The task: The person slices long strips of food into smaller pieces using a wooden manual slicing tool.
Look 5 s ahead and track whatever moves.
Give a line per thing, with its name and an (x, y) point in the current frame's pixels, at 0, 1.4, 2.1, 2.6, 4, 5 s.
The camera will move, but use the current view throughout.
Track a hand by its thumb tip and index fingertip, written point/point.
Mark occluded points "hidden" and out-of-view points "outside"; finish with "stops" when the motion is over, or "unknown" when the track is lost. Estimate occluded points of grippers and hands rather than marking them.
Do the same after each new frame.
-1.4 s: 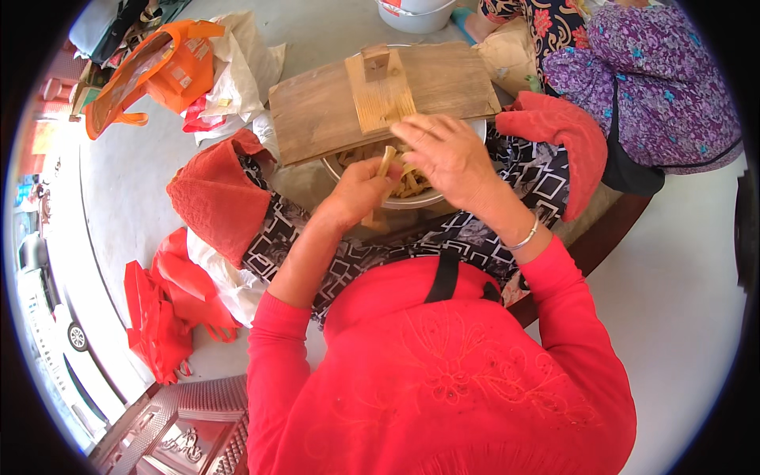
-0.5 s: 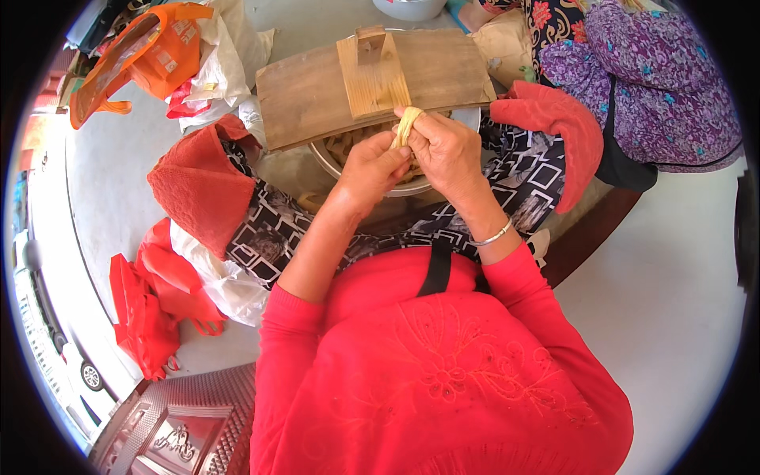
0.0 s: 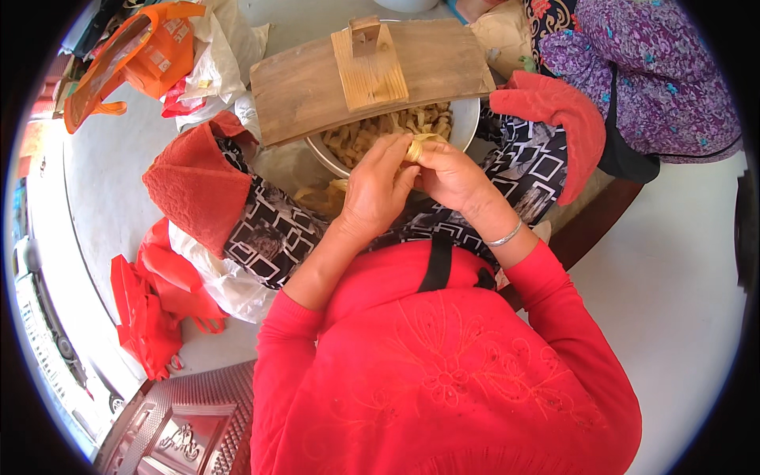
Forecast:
long yellow tofu skin strip: (416, 148) (378, 85) (371, 164) (402, 99) (395, 147) (374, 164)
left hand: (411, 163)/(410, 138) (358, 88)/(363, 88) (383, 110)/(384, 125) (405, 116)/(415, 123) (373, 132)/(370, 126) (369, 110)/(374, 111)
right hand: (412, 145)/(396, 152) (402, 78)/(400, 82) (385, 98)/(396, 108) (400, 101)/(391, 90) (406, 106)/(395, 100) (377, 110)/(387, 117)

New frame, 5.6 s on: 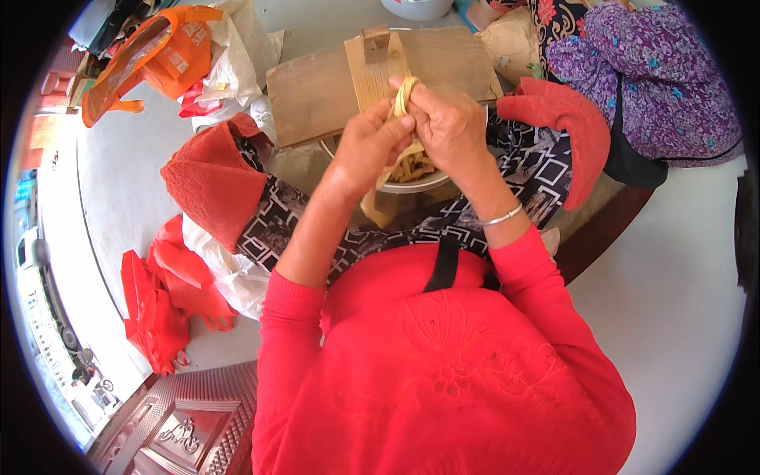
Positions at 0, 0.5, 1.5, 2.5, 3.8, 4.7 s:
long yellow tofu skin strip: (404, 97) (405, 174) (394, 159) (386, 86) (448, 174) (405, 175)
left hand: (410, 118)/(415, 117) (390, 183)/(397, 157) (377, 160)/(379, 150) (365, 91)/(370, 95) (451, 207)/(453, 181) (392, 182)/(393, 172)
right hand: (406, 99)/(401, 92) (400, 179)/(394, 189) (434, 107)/(428, 93) (408, 79)/(405, 83) (430, 180)/(428, 152) (398, 175)/(413, 186)

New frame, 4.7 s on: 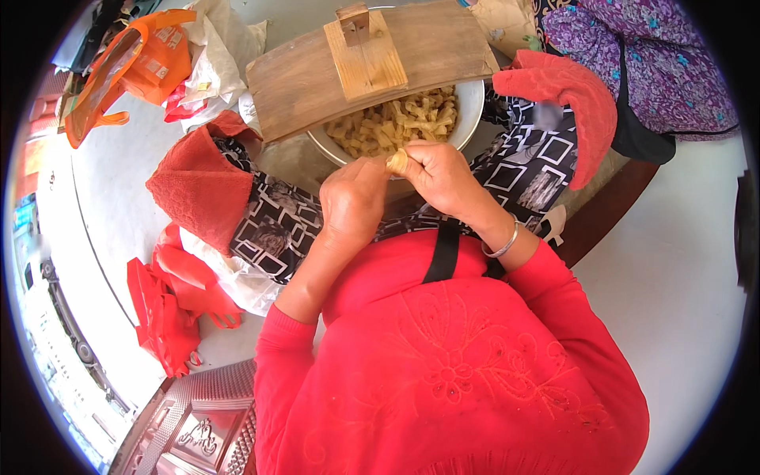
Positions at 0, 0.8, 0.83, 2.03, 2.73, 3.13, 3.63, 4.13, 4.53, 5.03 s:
long yellow tofu skin strip: (398, 162) (400, 147) (396, 149) (369, 75) (385, 177) (404, 70) (404, 140) (400, 138) (394, 126) (399, 123)
left hand: (385, 170)/(385, 160) (383, 158)/(394, 177) (379, 161)/(387, 175) (344, 72)/(342, 77) (373, 114)/(373, 134) (413, 112)/(420, 102) (391, 152)/(394, 124) (383, 142)/(397, 151) (368, 151)/(371, 135) (391, 151)/(391, 142)
right hand: (390, 163)/(408, 172) (413, 116)/(408, 116) (414, 114)/(409, 109) (392, 69)/(391, 68) (393, 167)/(398, 183) (398, 79)/(387, 55) (397, 137)/(393, 155) (407, 115)/(407, 111) (418, 107)/(425, 90) (411, 129)/(400, 120)

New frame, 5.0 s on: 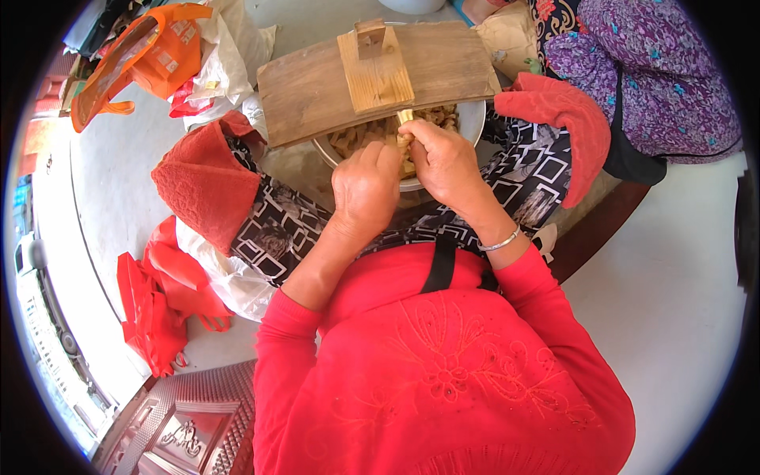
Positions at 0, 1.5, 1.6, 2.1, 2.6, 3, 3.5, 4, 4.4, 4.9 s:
long yellow tofu skin strip: (404, 137) (369, 89) (346, 94) (389, 169) (410, 127) (413, 157) (407, 135) (398, 155) (396, 150) (375, 85)
left hand: (394, 163)/(396, 154) (351, 89)/(343, 93) (339, 95)/(333, 101) (382, 152)/(384, 165) (422, 149)/(425, 132) (397, 164)/(400, 145) (401, 136)/(397, 135) (372, 166)/(371, 166) (385, 144)/(385, 140) (351, 87)/(354, 87)
right hand: (415, 143)/(405, 134) (397, 91)/(401, 92) (401, 96)/(406, 95) (392, 165)/(412, 169) (412, 127)/(408, 103) (404, 152)/(393, 162) (412, 143)/(407, 138) (419, 145)/(417, 138) (405, 134)/(399, 134) (402, 77)/(398, 80)

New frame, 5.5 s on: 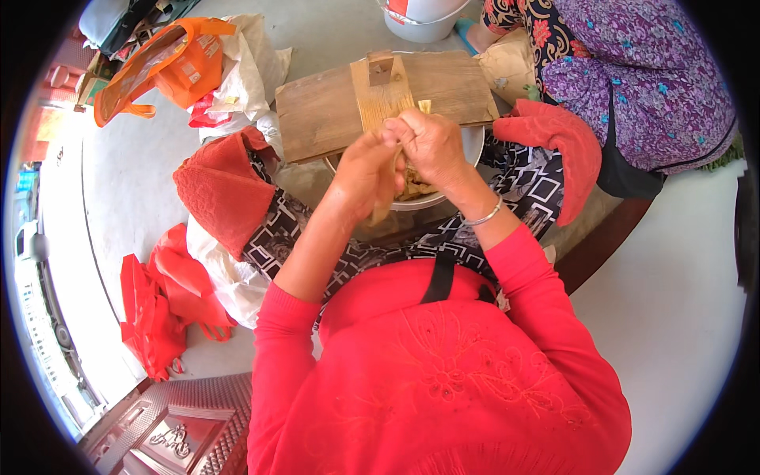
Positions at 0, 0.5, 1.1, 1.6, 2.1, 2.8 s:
long yellow tofu skin strip: (386, 190) (429, 153) (416, 166) (401, 190) (398, 148) (359, 113)
yellow tofu skin knot: (424, 108) (424, 108) (424, 108) (424, 108) (424, 108) (418, 129)
left hand: (392, 141)/(395, 142) (409, 161)/(422, 161) (405, 177)/(406, 156) (394, 161)/(407, 167) (387, 164)/(382, 167) (352, 107)/(346, 110)
right hand: (390, 126)/(400, 132) (418, 152)/(400, 148) (408, 161)/(396, 172) (408, 149)/(410, 150) (411, 136)/(408, 137) (422, 110)/(423, 109)

